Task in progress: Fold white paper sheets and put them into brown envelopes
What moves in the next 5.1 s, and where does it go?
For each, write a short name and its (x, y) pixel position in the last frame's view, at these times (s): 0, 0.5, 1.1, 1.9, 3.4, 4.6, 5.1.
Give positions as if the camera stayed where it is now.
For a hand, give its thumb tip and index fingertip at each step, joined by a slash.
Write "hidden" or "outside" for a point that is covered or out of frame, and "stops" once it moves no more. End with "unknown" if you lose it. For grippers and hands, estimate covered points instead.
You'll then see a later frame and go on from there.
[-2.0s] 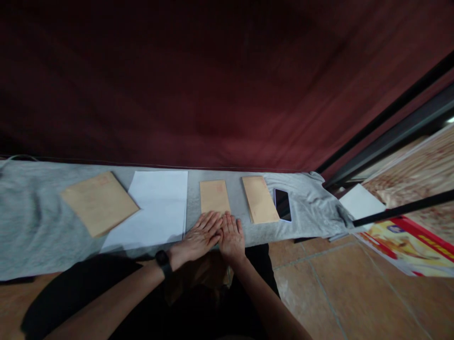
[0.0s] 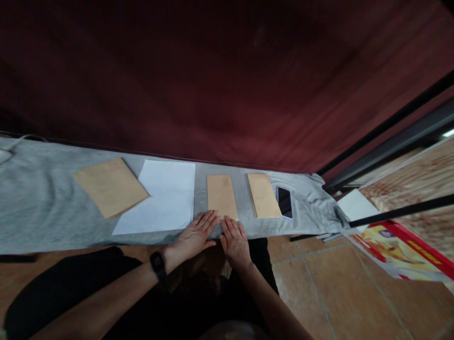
brown envelope: (222, 197) (221, 198) (222, 197) (221, 197) hidden (263, 196) (263, 196)
left hand: (216, 241)/(220, 219) (214, 242)/(219, 219) (212, 227)/(215, 219) (210, 218)/(211, 204) (218, 219)/(222, 218) (177, 233)/(183, 213) (176, 235)/(186, 223)
right hand: (222, 236)/(221, 221) (232, 232)/(232, 219) (229, 229)/(227, 217) (228, 228)/(227, 215) unknown

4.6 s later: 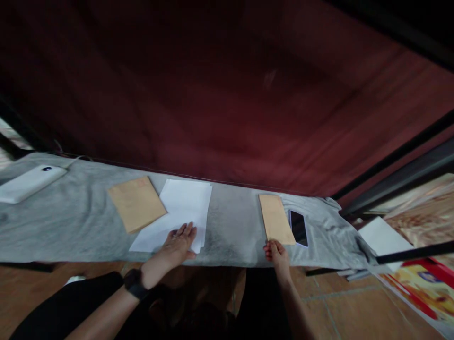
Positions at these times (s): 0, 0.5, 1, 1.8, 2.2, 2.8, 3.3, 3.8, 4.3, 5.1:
white paper sheet: (179, 215) (178, 215) (187, 225) (235, 224) (234, 222) (235, 219) (234, 219) (235, 219) (233, 222) (236, 219)
left hand: (189, 253)/(197, 232) (189, 254)/(198, 242) (212, 247)/(213, 251) (212, 231)/(217, 229) (207, 229)/(211, 228) (225, 227)/(230, 214) (227, 225)/(225, 210) (230, 215)/(230, 203) (229, 199)/(222, 190) (230, 232)/(230, 219)

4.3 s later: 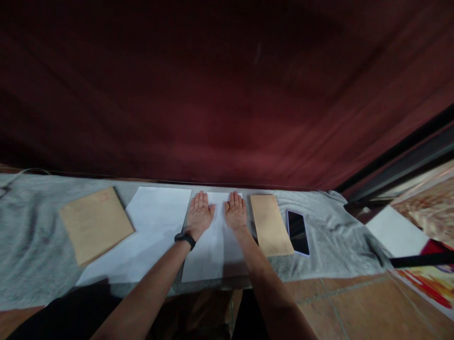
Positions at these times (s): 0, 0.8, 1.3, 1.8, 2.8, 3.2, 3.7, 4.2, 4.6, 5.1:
white paper sheet: (217, 235) (219, 233) (217, 232) (216, 232) (216, 235) (212, 243) (219, 240) (220, 230) stops
left hand: (213, 206)/(205, 195) (212, 250)/(214, 231) (208, 255)/(204, 236) (207, 268)/(212, 247) (189, 279)/(205, 264) (192, 285)/(200, 286) (189, 262)/(186, 269) (192, 236)/(188, 244) (192, 233)/(191, 238) (192, 232)/(191, 232)
right hand: (227, 204)/(232, 195) (217, 242)/(218, 226) (226, 246)/(232, 228) (215, 264)/(218, 244) (234, 281)/(239, 258) (249, 279)/(238, 268) (247, 268)/(244, 262) (247, 242)/(244, 247) (246, 240)/(245, 238) (245, 240)/(247, 230)

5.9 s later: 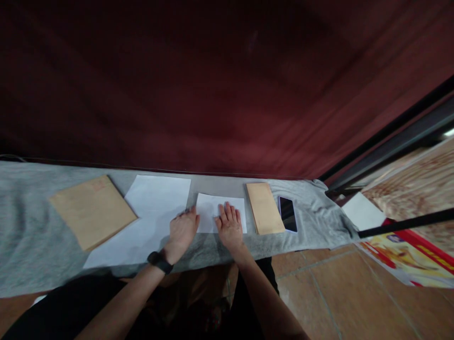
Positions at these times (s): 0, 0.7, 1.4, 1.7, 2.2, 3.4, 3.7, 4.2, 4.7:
left hand: (196, 215)/(195, 211) (215, 215)/(216, 203) (212, 217)/(209, 202) (214, 217)/(210, 203) (214, 217)/(211, 203) (214, 209)/(208, 197) (222, 215)/(219, 202) (218, 217)/(212, 203) (216, 218)/(214, 204)
right hand: (218, 220)/(221, 206) (219, 214)/(218, 203) (230, 214)/(238, 203) unknown

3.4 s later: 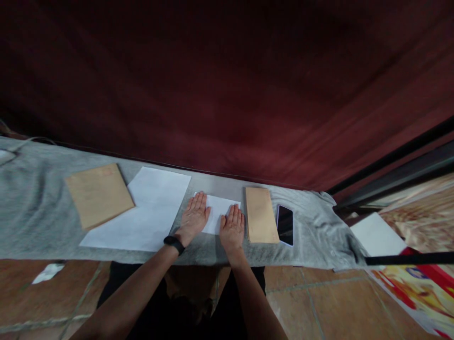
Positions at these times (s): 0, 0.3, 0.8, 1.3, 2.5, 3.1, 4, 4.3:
white paper sheet: (216, 214) (213, 214) (213, 215) (212, 215) (212, 214) (208, 231) (214, 221) (214, 220)
left hand: (207, 209)/(204, 196) (215, 216)/(214, 203) (210, 218)/(207, 203) (208, 218)/(208, 204) unknown
right hand: (225, 218)/(233, 207) (225, 220)/(233, 208) (223, 218)/(229, 206) (216, 218)/(220, 206) (226, 232)/(233, 219) (228, 234)/(224, 234) (213, 232)/(214, 219) (216, 235)/(221, 220)

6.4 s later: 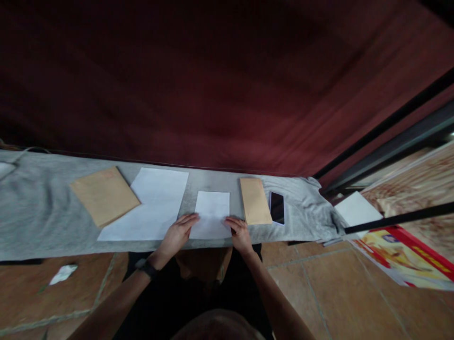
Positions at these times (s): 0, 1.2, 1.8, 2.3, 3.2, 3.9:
white paper sheet: (211, 214) (209, 202) (210, 213) stops
left hand: (188, 227)/(201, 221) (199, 212)/(194, 215) unknown
right hand: (233, 230)/(223, 222) (234, 199)/(233, 189) (211, 218)/(212, 207) (214, 215)/(216, 205) (219, 217)/(229, 206) (210, 209)/(217, 198)

